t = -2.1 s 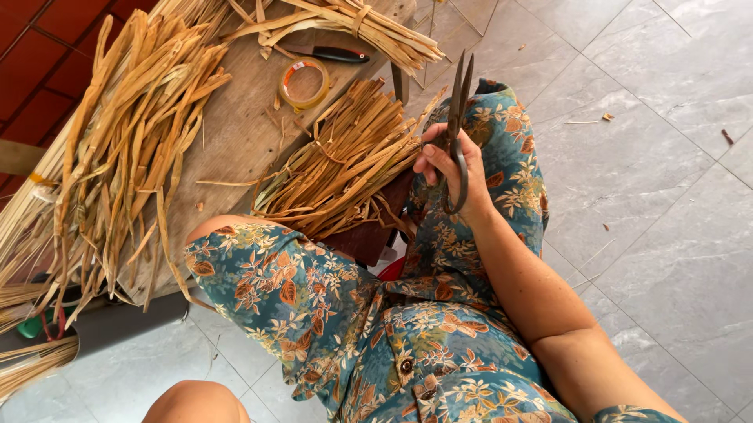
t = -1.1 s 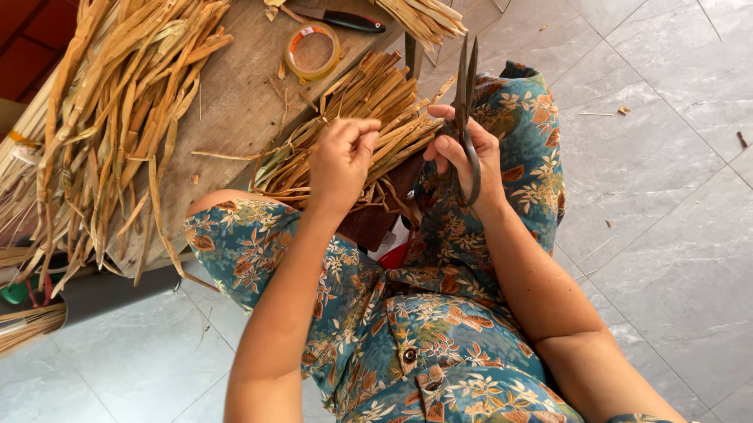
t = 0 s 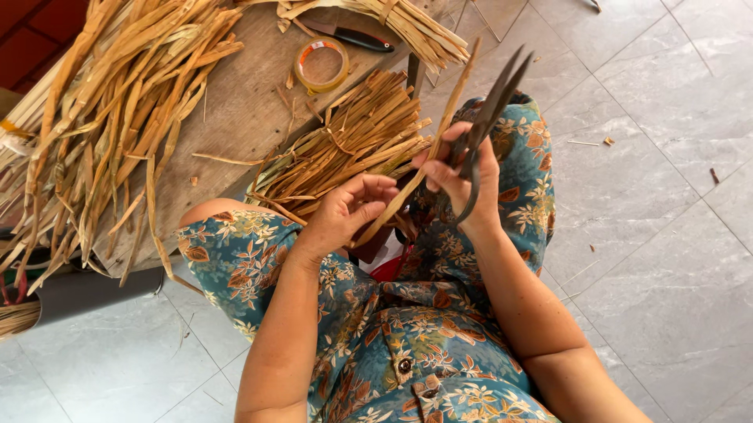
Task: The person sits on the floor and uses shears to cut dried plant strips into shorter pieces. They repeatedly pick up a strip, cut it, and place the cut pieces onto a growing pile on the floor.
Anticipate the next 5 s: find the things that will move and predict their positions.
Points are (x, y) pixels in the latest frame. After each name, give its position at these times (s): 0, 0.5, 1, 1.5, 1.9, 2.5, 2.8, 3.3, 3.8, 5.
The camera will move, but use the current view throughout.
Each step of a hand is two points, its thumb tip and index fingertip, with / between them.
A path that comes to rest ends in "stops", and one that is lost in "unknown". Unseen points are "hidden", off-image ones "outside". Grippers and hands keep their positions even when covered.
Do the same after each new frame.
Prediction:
large dark metal shears: (478, 134) (378, 217) (409, 184) (393, 188) (390, 192) (399, 180) (516, 131) (542, 135) (417, 154) (394, 203)
dried tan plant strip: (414, 182) (358, 179) (354, 199) (367, 201) (360, 204) (373, 207) (414, 201) (405, 204) (357, 251) (323, 222)
left hand: (382, 205)/(389, 186) (356, 167)/(359, 146) (354, 163)/(351, 153) (367, 173)/(359, 163) (357, 171)/(351, 167) (385, 183)/(377, 175) (416, 209)/(429, 216) (308, 157)/(313, 139) (319, 169)/(328, 157) (270, 191)/(287, 177)
right hand: (426, 164)/(445, 137) (366, 224)/(373, 201) (386, 207)/(386, 168) (376, 212)/(379, 172) (373, 215)/(377, 173) (379, 203)/(383, 175) (471, 148)/(488, 124) (502, 148)/(507, 131) (414, 180)/(417, 146) (386, 235)/(385, 205)

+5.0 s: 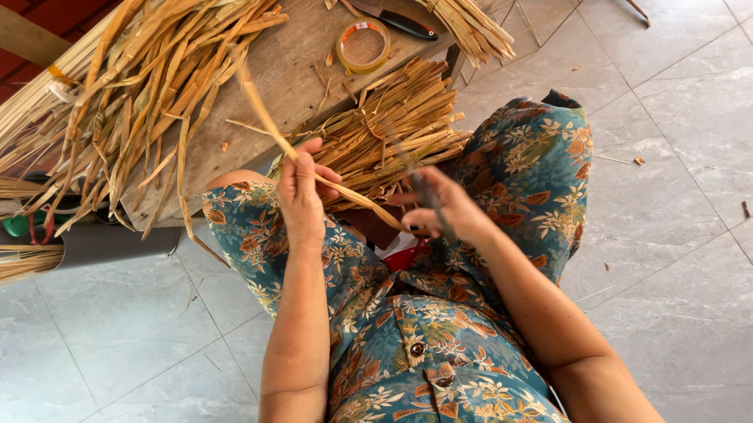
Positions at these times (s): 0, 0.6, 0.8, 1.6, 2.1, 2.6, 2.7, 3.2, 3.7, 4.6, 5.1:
large dark metal shears: (419, 186) (408, 179) (407, 189) (495, 158) (507, 149) (519, 147) (522, 154) (506, 178) (478, 183) (422, 202) (431, 198)
dried tan plant strip: (347, 194) (310, 175) (300, 184) hidden hidden hidden hidden hidden hidden hidden hidden
dried tan plant strip: hidden hidden hidden hidden hidden (426, 183) (424, 194) (426, 199) (398, 191) (401, 200) (398, 200)
left hand: (300, 155)/(318, 144) (242, 200)/(195, 188) (371, 202)/(367, 187) (215, 36)/outside (412, 171)/(404, 156) (404, 201)/(400, 193) (406, 211)/(403, 200) (417, 205)/(415, 191) (401, 194)/(394, 177) (396, 196)/(394, 194) (399, 196)/(396, 194)
right hand: (407, 217)/(409, 186) (410, 198)/(417, 167) (412, 205)/(417, 174) (464, 168)/(476, 160) (479, 153)/(483, 146) (472, 162)/(490, 139) (466, 167)/(488, 140) (435, 200)/(460, 160) (430, 216)/(449, 155) (396, 244)/(424, 184) (406, 230)/(419, 187)

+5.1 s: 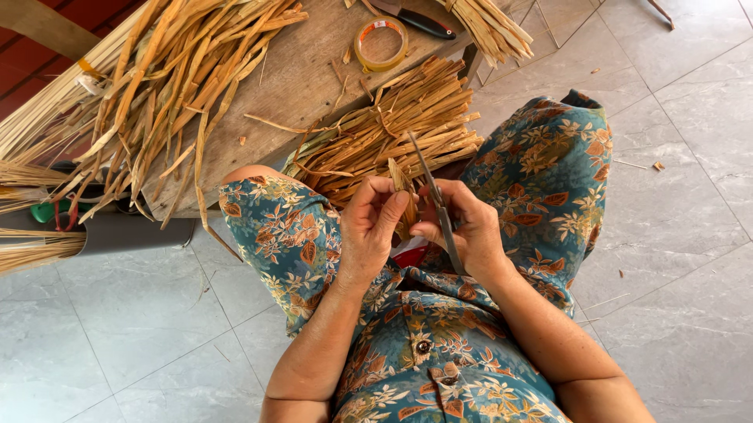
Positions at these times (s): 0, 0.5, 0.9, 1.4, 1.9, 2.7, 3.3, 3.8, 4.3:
large dark metal shears: (438, 200) (625, 176) (551, 194) (472, 165) (460, 133) (560, 107) (535, 107) (517, 108) (517, 115)
dried tan plant strip: (405, 200) (494, 211) (441, 244) (380, 260) (374, 254) hidden hidden hidden hidden
left hand: (405, 196)/(403, 195) (431, 225)/(458, 222) (371, 188)/(380, 171) (374, 215)/(377, 197) (369, 222)/(374, 207) outside (387, 158)/(387, 152) (428, 166)/(423, 161) (429, 165)/(431, 161)
right hand: (411, 231)/(426, 188) (569, 193)/(587, 160) (512, 192)/(537, 156) (451, 203)/(469, 153) (441, 171)/(455, 129) (547, 112)/(534, 109) (514, 119)/(510, 109) (498, 121)/(496, 110) (473, 146)/(491, 110)

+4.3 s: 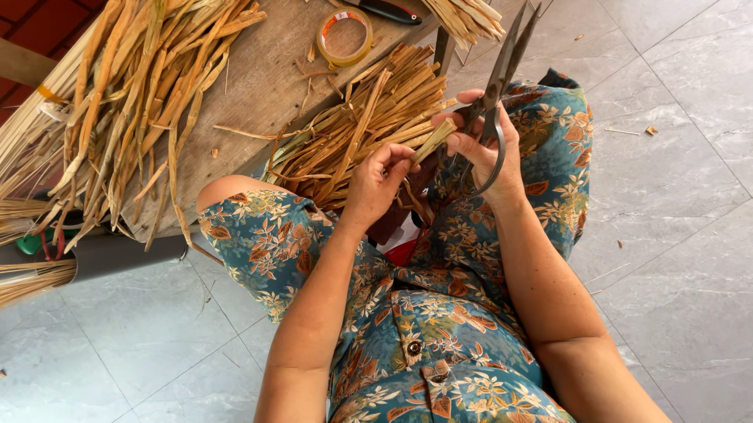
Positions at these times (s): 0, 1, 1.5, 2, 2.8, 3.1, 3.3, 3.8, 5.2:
large dark metal shears: (492, 99) (449, 115) (439, 121) (411, 158) (400, 169) (400, 169) (400, 167) (468, 124) (432, 149)
dried tan plant strip: (421, 153) (405, 162) (409, 161) (372, 163) (379, 169) (379, 169) (377, 167) (418, 165) (320, 250)
left hand: (410, 158)/(412, 153) (403, 161)/(401, 153) (416, 171)/(402, 152) (363, 148)/(367, 146) (365, 149)/(364, 151) (365, 148)/(364, 149) (368, 148)/(369, 149) (416, 183)/(424, 185) (312, 195)/(323, 185)
right hand: (450, 135)/(465, 96) (419, 160)/(428, 123) (414, 167)/(420, 133) (394, 195)/(401, 142) (385, 202)/(397, 149) (384, 198)/(398, 157) (385, 195)/(397, 160) (440, 147)/(450, 126) (413, 171)/(426, 140)

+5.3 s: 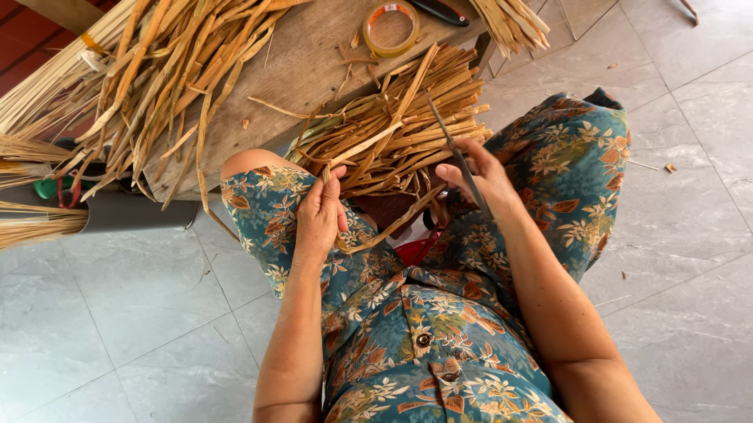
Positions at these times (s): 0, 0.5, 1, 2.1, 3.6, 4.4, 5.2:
large dark metal shears: (456, 153) (421, 151) (417, 155) (461, 135) (430, 159) (411, 171) (418, 168)
dried tan plant strip: (337, 237) (336, 235) (336, 209) (8, 55) hidden hidden hidden
dried tan plant strip: (406, 103) (406, 103) (406, 103) (406, 103) (412, 194) (404, 211) (407, 208)
left hand: (334, 177)/(347, 171) (336, 181)/(352, 175) (311, 175)/(333, 163) outside (404, 160)/(408, 156) (379, 149)/(381, 153) (387, 149)/(388, 154)
right hand: (439, 171)/(446, 153) (418, 158)/(415, 165) (406, 187)/(407, 161) (444, 149)/(449, 135) (414, 179)/(419, 152) (393, 198)/(411, 157) (400, 190)/(412, 171)

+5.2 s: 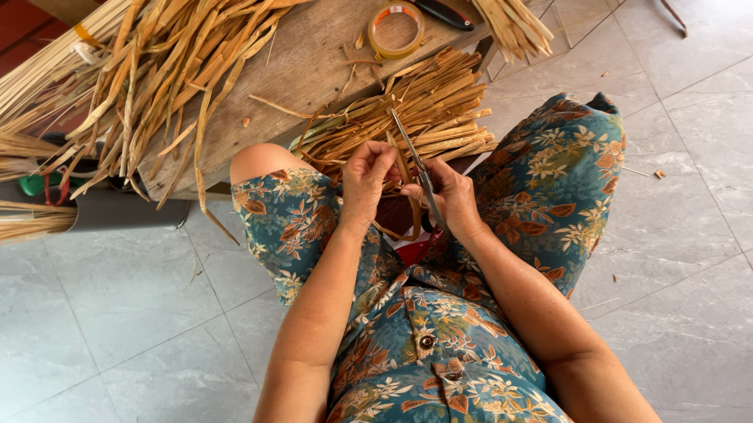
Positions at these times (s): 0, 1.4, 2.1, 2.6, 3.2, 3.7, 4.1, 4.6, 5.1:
large dark metal shears: (421, 170) (469, 145) (468, 143) (481, 144) (416, 169) (494, 135) (500, 133) (521, 129) (516, 127)
dried tan plant strip: (414, 211) (384, 198) (384, 171) (381, 183) (321, 168) (313, 113) outside hidden hidden
left hand: (391, 151)/(392, 155) (371, 153)/(374, 133) (387, 168)/(386, 154) (386, 169)/(386, 157) (293, 151)/(313, 133) (313, 97)/(335, 99) outside (416, 157)/(412, 140) (402, 148)/(394, 143)
right hand: (404, 192)/(415, 172) (454, 161)/(471, 136) (445, 164)/(468, 127) (459, 154)/(473, 136) (423, 195)/(424, 164) (470, 151)/(486, 142) (474, 142)/(485, 136) (509, 132)/(503, 120) (503, 127)/(495, 122)

